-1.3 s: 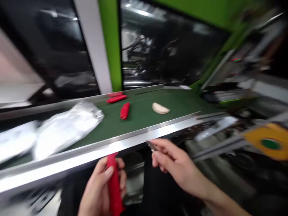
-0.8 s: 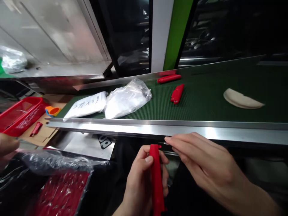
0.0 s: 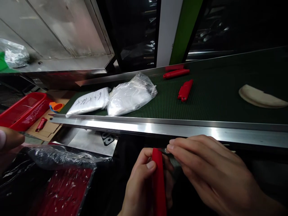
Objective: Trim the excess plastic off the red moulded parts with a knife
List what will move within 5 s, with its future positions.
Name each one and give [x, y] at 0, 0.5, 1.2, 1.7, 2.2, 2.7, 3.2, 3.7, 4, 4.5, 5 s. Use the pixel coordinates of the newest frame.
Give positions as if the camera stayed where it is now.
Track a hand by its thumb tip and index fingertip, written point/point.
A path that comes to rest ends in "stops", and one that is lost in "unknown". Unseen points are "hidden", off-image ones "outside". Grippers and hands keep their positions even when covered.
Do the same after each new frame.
red moulded plastic part: [159, 182] [159, 181] [153, 174] [146, 165] [162, 189] [153, 187] [152, 186] [151, 188] [152, 189] [155, 192] [156, 200]
slim trimming knife: [181, 152] [181, 152] [181, 176] [179, 196] [183, 161] [183, 157] [184, 160] [185, 156] [183, 161] [192, 154] [186, 160]
left hand: [152, 159]/[163, 163] [152, 159]/[162, 163] [142, 141]/[161, 151] [137, 135]/[155, 146] [157, 164]/[169, 161] [168, 175]/[164, 169] [167, 177]/[162, 169] [163, 182]/[164, 174] [159, 183]/[163, 174] [162, 199]/[166, 186] [153, 176]/[167, 180]
right hand: [187, 160]/[170, 151] [185, 163]/[170, 153] [186, 186]/[165, 177] [185, 204]/[164, 200] [162, 167]/[163, 147] [185, 162]/[168, 150] [181, 170]/[167, 156] [192, 166]/[175, 155] [184, 171]/[168, 162] [189, 163]/[176, 151] [186, 173]/[172, 165]

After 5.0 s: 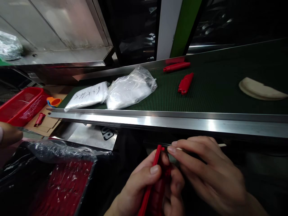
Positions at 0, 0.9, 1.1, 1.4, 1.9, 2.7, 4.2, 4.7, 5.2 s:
red moulded plastic part: [155, 185] [158, 186] [159, 188] [164, 185] [169, 180] [165, 176] [166, 88] stops
red moulded plastic part: [185, 83] [185, 83] [185, 83] [185, 83] [185, 83] [185, 83] [185, 83] [192, 75] [174, 151]
slim trimming knife: [185, 148] [203, 145] [194, 144] [198, 164] [212, 148] [210, 153] hidden hidden [220, 156]
left hand: [153, 163]/[166, 166] [154, 158]/[167, 166] [156, 159]/[167, 167] [176, 170]/[177, 168] [184, 173]/[178, 157] [176, 163]/[171, 149] [174, 82]/[168, 79] [199, 80]/[194, 74] [184, 135]/[179, 127]
right hand: [185, 161]/[171, 153] [195, 151]/[186, 139] [189, 149]/[182, 136] [175, 156]/[170, 159] [189, 139]/[188, 149] [187, 140]/[188, 141] unknown

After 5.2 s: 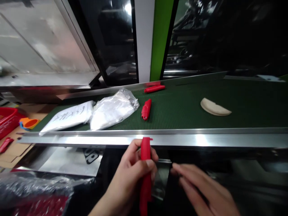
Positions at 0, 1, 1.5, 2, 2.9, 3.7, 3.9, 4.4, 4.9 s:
red moulded plastic part: [145, 174] [136, 215] [135, 215] [131, 210] [127, 188] [141, 212] [139, 209] [139, 210] [142, 215]
slim trimming knife: [184, 174] [160, 171] [163, 176] [156, 197] [157, 214] [162, 163] [162, 170] [162, 176] [166, 173]
left hand: [153, 158]/[150, 149] [130, 187]/[141, 184] [131, 185]/[141, 184] [127, 178]/[135, 178] [123, 163]/[128, 164] [154, 203]/[149, 192] [152, 198]/[147, 186] [152, 199]/[148, 185] [154, 209]/[151, 196]
right hand: [184, 180]/[172, 167] [158, 183]/[144, 175] [159, 188]/[144, 181] [154, 206]/[138, 201] outside/[141, 214] [149, 165]/[150, 161] [160, 175]/[150, 164] [163, 186]/[149, 174] [163, 180]/[152, 168]

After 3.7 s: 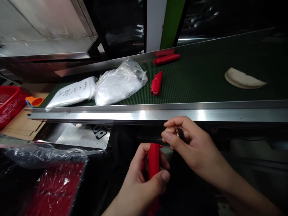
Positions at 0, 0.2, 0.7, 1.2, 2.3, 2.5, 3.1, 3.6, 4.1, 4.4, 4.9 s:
red moulded plastic part: [154, 175] [152, 173] [152, 174] [156, 178] [153, 179] [151, 176] [154, 174] [156, 179] [153, 177] [167, 184] [154, 187]
slim trimming knife: [179, 133] [179, 140] [179, 145] [184, 143] [189, 132] [184, 148] [184, 154] [190, 140] [186, 150] [187, 142] [190, 142]
left hand: [171, 169]/[163, 159] [167, 164]/[161, 155] [168, 165]/[161, 154] [172, 174]/[165, 163] [171, 182]/[165, 168] [165, 176]/[165, 163] [168, 175]/[168, 162] [168, 194]/[167, 172] [158, 173]/[166, 161] [175, 204]/[177, 174] [150, 161]/[174, 169]
right hand: [163, 135]/[164, 131] [175, 145]/[165, 134] [179, 154]/[165, 143] [179, 149]/[168, 137] [184, 141]/[174, 130] [183, 155]/[169, 145] [185, 160]/[170, 153] [189, 149]/[178, 137] [185, 156]/[169, 151] [187, 154]/[172, 145] [188, 157]/[172, 152]

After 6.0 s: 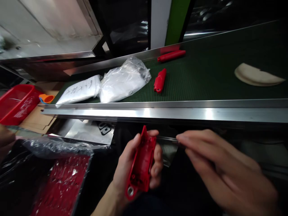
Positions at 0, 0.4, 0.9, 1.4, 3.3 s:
red moulded plastic part: [142, 162] [136, 143] [135, 142] [125, 136] hidden
slim trimming knife: [196, 146] [161, 170] [160, 164] [187, 118] [182, 112]
left hand: [140, 134]/[158, 133] [125, 120]/[139, 113] [125, 119]/[138, 112] [114, 117]/[128, 108] unknown
right hand: [191, 155]/[177, 145] [161, 177]/[143, 172] [162, 172]/[144, 167] [185, 124]/[174, 115] [124, 83]/[129, 84]

